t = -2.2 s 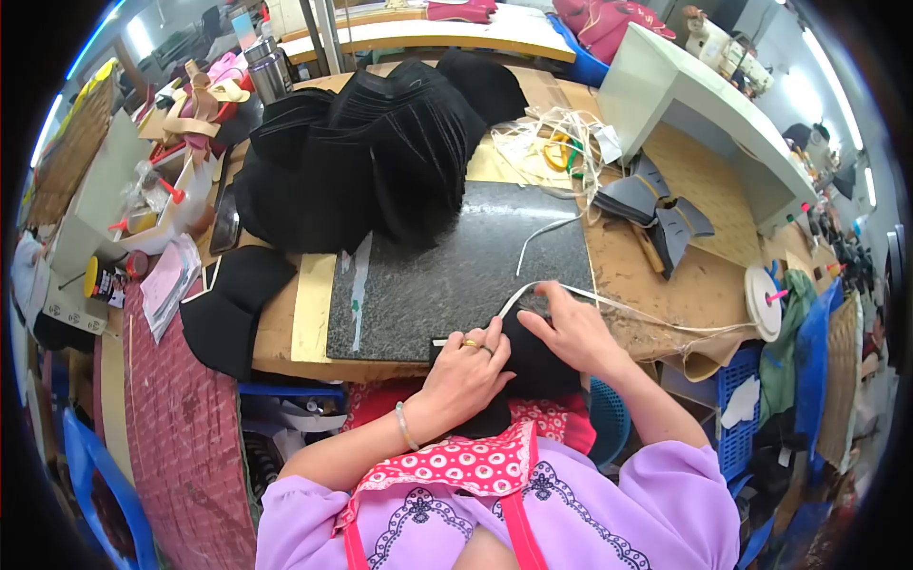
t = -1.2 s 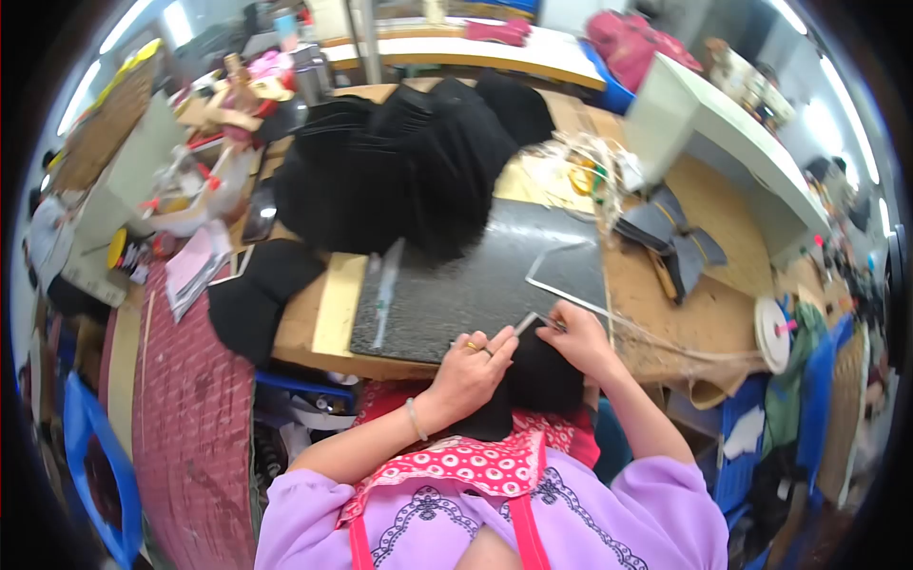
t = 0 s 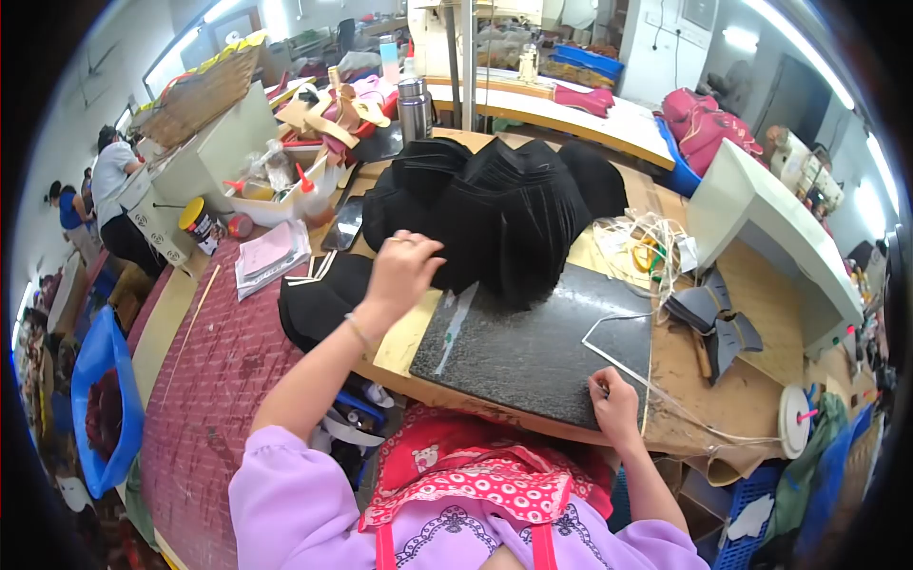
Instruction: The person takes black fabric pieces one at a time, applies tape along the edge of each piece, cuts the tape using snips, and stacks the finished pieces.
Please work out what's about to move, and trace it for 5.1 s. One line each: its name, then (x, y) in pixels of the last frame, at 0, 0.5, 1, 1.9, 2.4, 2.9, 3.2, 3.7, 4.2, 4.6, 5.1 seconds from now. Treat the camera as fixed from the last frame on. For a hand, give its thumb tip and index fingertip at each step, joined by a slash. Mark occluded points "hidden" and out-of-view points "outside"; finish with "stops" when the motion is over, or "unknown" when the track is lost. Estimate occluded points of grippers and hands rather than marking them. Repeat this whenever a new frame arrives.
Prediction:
black fabric piece: (464, 245) (503, 280) (524, 384) (544, 423) (529, 423) (529, 426) (534, 431) (554, 421) stops
small thread snips: (602, 389) (609, 394) (625, 377) (555, 381) (549, 381) (560, 389) (542, 386) (728, 461) (602, 537) (604, 551) (624, 545)
white tape strip: (663, 398) (663, 398) (668, 399) (638, 411) (632, 420) (638, 422) (652, 423) (662, 418) (662, 419) (659, 419) (650, 417)
left hand: (437, 261)/(438, 247) (479, 257)/(487, 256) (533, 329)/(535, 316) (540, 430)/(553, 403) (508, 425)/(519, 398) (515, 423)/(520, 390) (519, 417)/(536, 387) stops
right hand: (591, 382)/(598, 380) (596, 387)/(601, 384) (610, 371)/(613, 371) (539, 381)/(541, 377) (537, 383)/(539, 384) (549, 390)/(553, 389) (547, 391)/(554, 388) (723, 454)/(719, 457) (595, 541)/(588, 550) (599, 553)/(592, 564) (602, 559)/(608, 554)

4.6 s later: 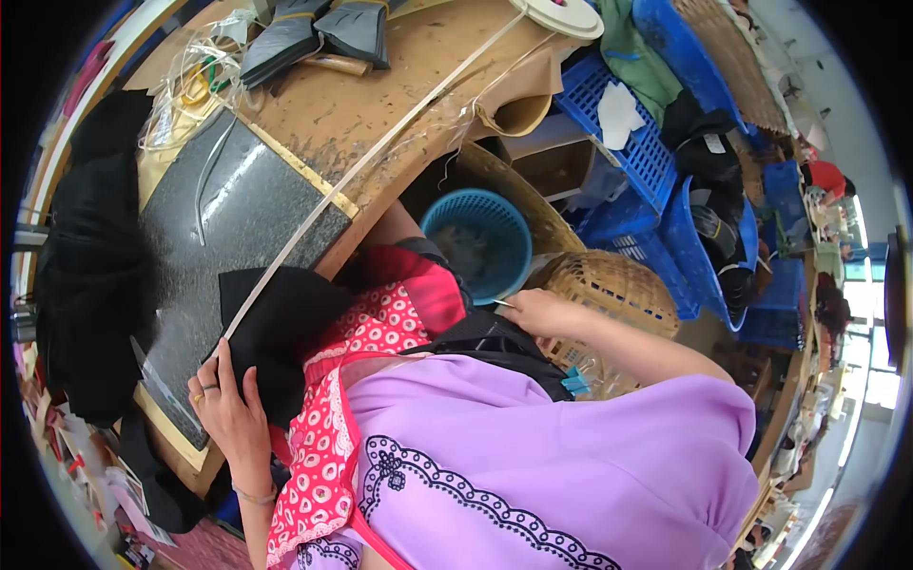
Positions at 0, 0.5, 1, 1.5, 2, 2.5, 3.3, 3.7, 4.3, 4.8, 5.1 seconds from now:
black fabric piece: (275, 331) (272, 333) (269, 332) (271, 333) (269, 332) (274, 336) (248, 289) (274, 348) (257, 372) (254, 371) (247, 379)
small thread snips: (506, 304) (497, 315) (483, 323) (511, 322) (517, 313) hidden hidden hidden (239, 315) (233, 314) (229, 312)
white tape strip: (357, 171) (341, 187) (334, 193) (338, 189) (343, 183) (369, 160) (387, 133) (402, 129) (355, 162) (305, 204) (268, 240)
left hand: (245, 370)/(221, 340) (245, 371)/(219, 341) (245, 371)/(218, 342) (245, 371)/(218, 340) (243, 371)/(217, 341) (245, 374)/(217, 346) (248, 370)/(225, 353) (251, 373)/(218, 345) (325, 529)/(314, 530) (330, 535)/(327, 536) (335, 508)/(335, 509)
right hand: (503, 314)/(515, 323) (490, 360)/(496, 335) (498, 360)/(493, 339) (528, 341)/(519, 322) (527, 343)/(517, 331) (258, 280)/(253, 277) (153, 468)/(153, 453) (170, 366)/(165, 358) (244, 316)/(221, 310) (237, 315)/(215, 310) (224, 314)/(212, 310)

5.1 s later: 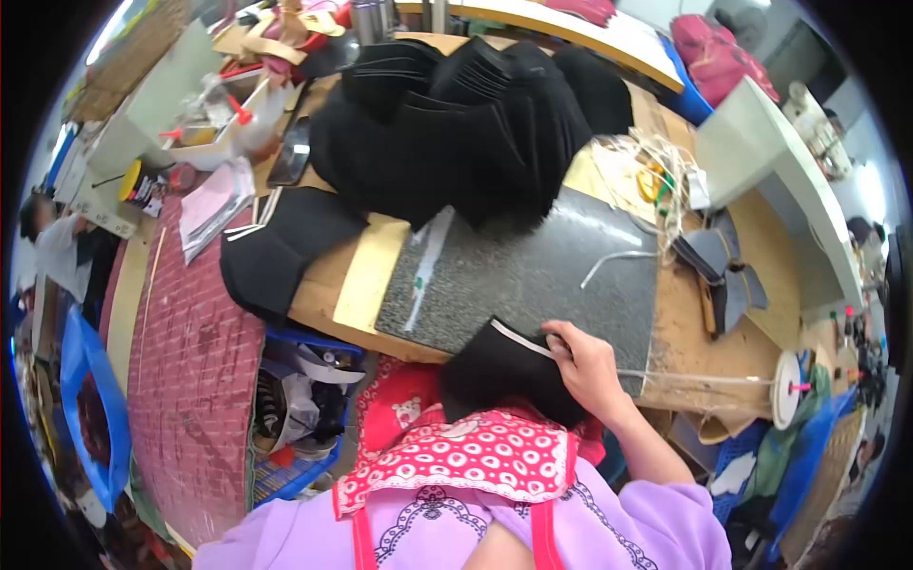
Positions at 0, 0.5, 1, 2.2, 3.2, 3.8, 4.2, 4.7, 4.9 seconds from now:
black fabric piece: (502, 378) (549, 385) hidden (538, 376) (528, 374) (533, 367) (528, 377) (521, 382) (521, 382)
white tape strip: (642, 375) (686, 388) hidden (655, 382) (655, 392) (652, 362) (650, 370) (651, 397) (651, 396)
left hand: (355, 465)/(350, 464) (518, 389)/(541, 364) unknown
right hand: (555, 341)/(551, 326) (565, 358)/(576, 346) unknown

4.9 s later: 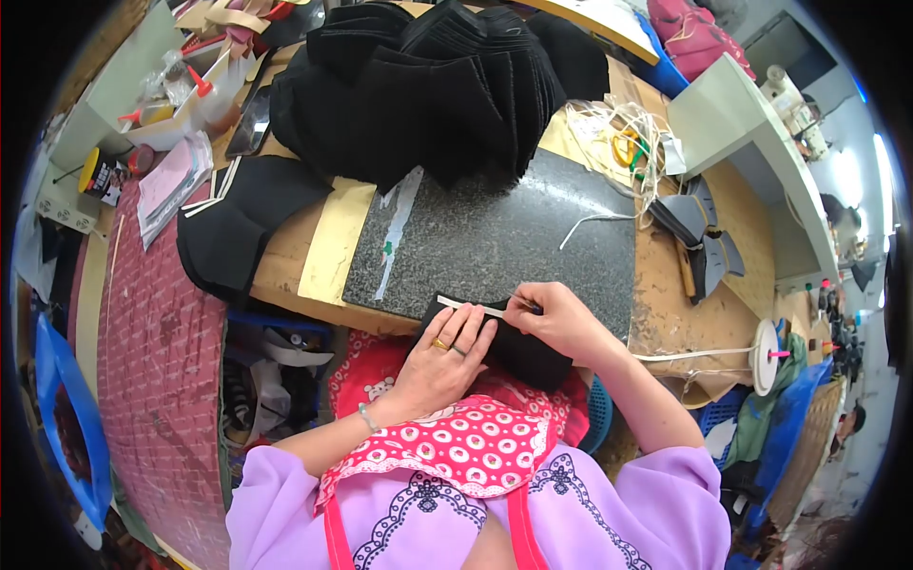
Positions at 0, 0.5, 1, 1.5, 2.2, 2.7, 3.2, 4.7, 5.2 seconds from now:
black fabric piece: (502, 349) (506, 348) (512, 341) (519, 336) (525, 339) (526, 341) (512, 343) (246, 220) (246, 220)
black fabric piece: hidden hidden hidden hidden hidden hidden hidden (428, 117) (447, 134)
small thread snips: (526, 305) (512, 291) (548, 282) (550, 288) (554, 296) (550, 294) (550, 311) (503, 350) (585, 339)
white tape strip: (642, 358) (628, 339) (644, 332) (641, 304) (642, 304) (644, 306) (641, 308) (646, 360) (662, 399)
left hand: (480, 367)/(489, 323) (491, 356)/(491, 311) (504, 357)/(508, 308) (517, 347)/(516, 297) (524, 344)/(524, 296) (524, 344)/(524, 296) (498, 327)/(505, 289) (378, 195)/(391, 157) (428, 108)/(417, 100)
right hand: (513, 312)/(515, 318) (509, 305)/(517, 302) (540, 293)/(543, 288) (566, 274)/(568, 267) (548, 297)/(566, 298) (538, 290)/(555, 291) (529, 316)/(541, 312) (506, 342)/(508, 336) (574, 342)/(577, 325)

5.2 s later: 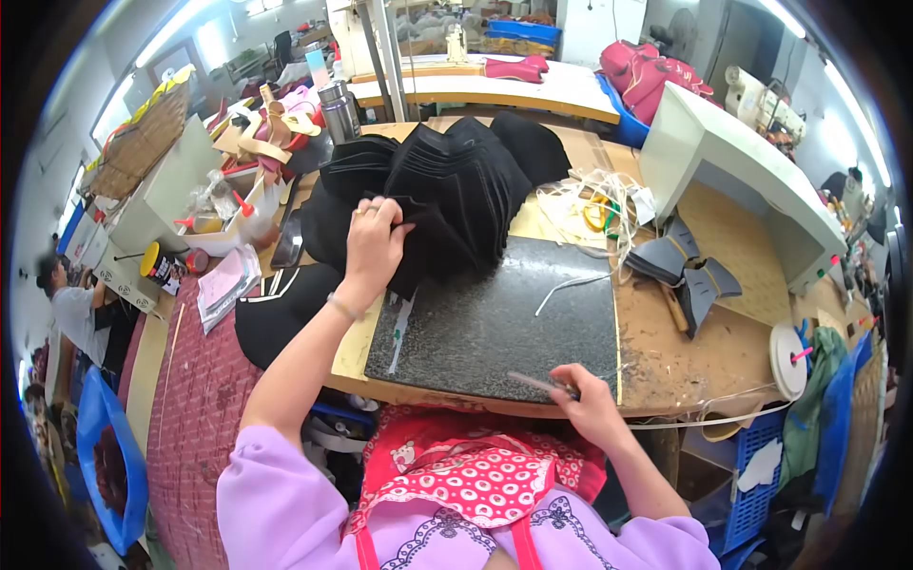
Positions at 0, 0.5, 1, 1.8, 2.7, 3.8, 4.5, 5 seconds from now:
black fabric piece: (421, 242) (479, 385) (496, 391) (480, 409) (504, 400) (514, 392) stops
small thread snips: (565, 388) (599, 340) (540, 338) (491, 363) (514, 351) hidden (546, 345) (543, 345)
white tape strip: (642, 426) (649, 385) (615, 398) (585, 396) (602, 385) (614, 351) (616, 357) (590, 343)
left hand: (405, 225)/(395, 221) (476, 351)/(468, 338) (476, 408)/(482, 377) (464, 416)/(469, 386) (500, 411)/(491, 369) (520, 390)/(509, 350) stops
right hand: (554, 391)/(556, 377) (575, 323)/(574, 326) (517, 346)/(519, 350) (479, 367)/(485, 368) (505, 359)/(511, 358) (548, 338)/(555, 329) (548, 348)/(550, 341) (594, 319)/(604, 316)

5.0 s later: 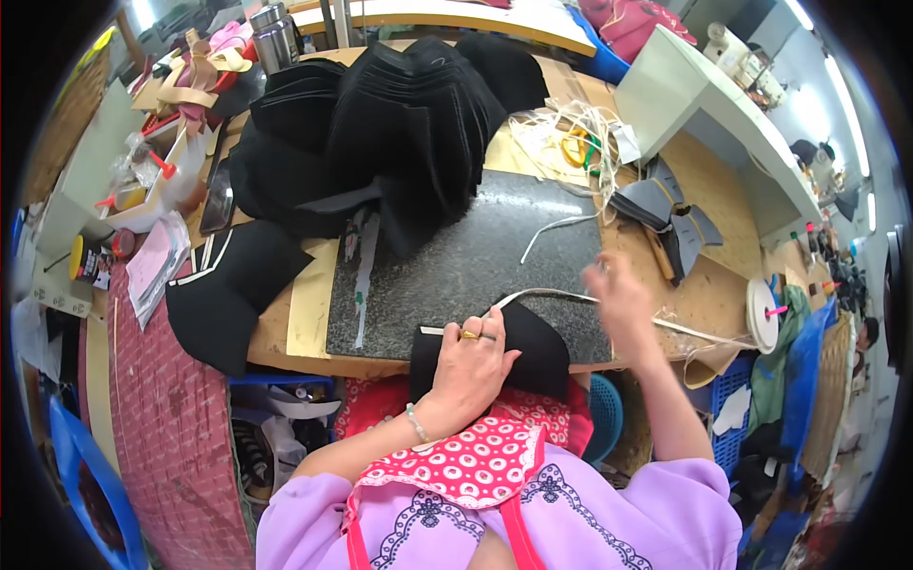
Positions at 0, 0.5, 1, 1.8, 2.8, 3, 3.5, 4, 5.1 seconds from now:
black fabric piece: (506, 356) (508, 359) (507, 361) (509, 361) (231, 296) stops
black fabric piece: (379, 207) (379, 207) (379, 207) (379, 207) (379, 207) (379, 207) (428, 321) (465, 356) (490, 363)
small thread snips: (534, 299) (531, 299) (527, 299) (517, 284) (518, 314) (542, 314) (565, 329) (527, 335) (475, 324)
white tape strip: (592, 299) (611, 310) (610, 307) (625, 314) (625, 314) (625, 314) (625, 314) (625, 314) (602, 338)
left hand: (514, 354)/(497, 309) (514, 354)/(498, 308) (513, 353)/(500, 307) (510, 353)/(498, 309) (215, 260)/(207, 260) (243, 255)/(222, 223) (404, 318)/(404, 284) (431, 332)/(414, 288) (470, 375)/(481, 344)
right hand: (594, 272)/(602, 267) (516, 301)/(534, 299) (510, 293)/(527, 293) (517, 291)/(521, 281) (491, 314)/(498, 317) (517, 310)/(521, 316) (526, 334)/(535, 291) (509, 342)/(525, 331) (469, 328)/(467, 320)

